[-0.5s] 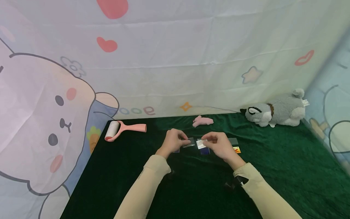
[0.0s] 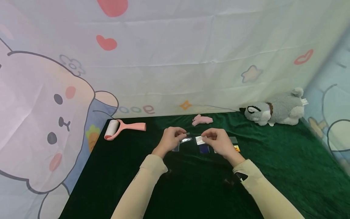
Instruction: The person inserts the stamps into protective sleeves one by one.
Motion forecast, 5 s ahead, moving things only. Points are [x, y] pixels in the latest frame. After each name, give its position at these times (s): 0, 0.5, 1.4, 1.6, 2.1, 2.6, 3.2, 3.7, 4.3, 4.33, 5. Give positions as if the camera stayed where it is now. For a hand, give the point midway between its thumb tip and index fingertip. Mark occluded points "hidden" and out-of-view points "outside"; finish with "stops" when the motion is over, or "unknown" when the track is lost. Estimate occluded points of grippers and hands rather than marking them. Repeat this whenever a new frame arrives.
left hand: [185, 132] [185, 133] [185, 137] stops

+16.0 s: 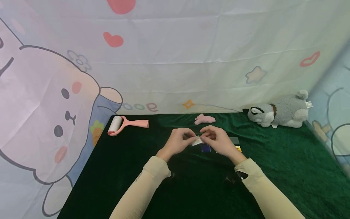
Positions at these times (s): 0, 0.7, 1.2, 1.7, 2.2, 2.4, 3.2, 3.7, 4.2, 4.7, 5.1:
white stamp: [196, 141] [194, 141] [192, 141] [189, 142] stops
clear plastic sleeve: [196, 141] [194, 141] [192, 142] [189, 143] stops
left hand: [194, 136] [190, 136] [188, 138] [185, 138] [184, 139] [184, 139] [190, 133] [194, 134] [198, 135] stops
right hand: [199, 133] [200, 134] [201, 134] [202, 134] [203, 135] [204, 136] [204, 140] [204, 141] [203, 143] stops

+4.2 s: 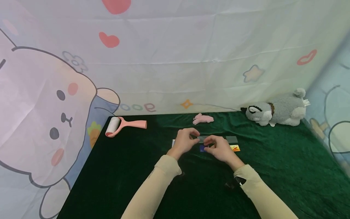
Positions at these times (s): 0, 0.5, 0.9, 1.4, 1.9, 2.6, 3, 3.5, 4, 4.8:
dark blue stamp: [204, 148] [204, 148] [205, 149] [205, 149] [205, 149] [206, 146] [206, 144] [205, 141] [205, 140] [202, 138]
clear plastic sleeve: [202, 139] [202, 139] [202, 139] [203, 139] [203, 139] [202, 139] [200, 137] [197, 136] [192, 138] [192, 140]
left hand: [197, 135] [198, 134] [199, 135] [199, 135] [199, 136] [198, 136] [197, 135] [192, 132] [190, 136] [190, 138]
right hand: [201, 143] [201, 143] [201, 144] [202, 144] [202, 145] [203, 143] [203, 141] [203, 139] [202, 137] [201, 135]

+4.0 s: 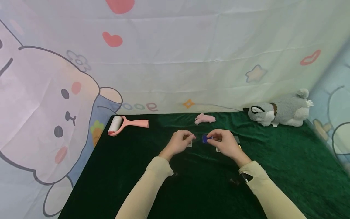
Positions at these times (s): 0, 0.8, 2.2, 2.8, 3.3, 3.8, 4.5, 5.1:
left hand: [192, 136] [192, 138] [193, 138] [195, 138] [195, 139] [196, 139] [196, 134] [199, 138]

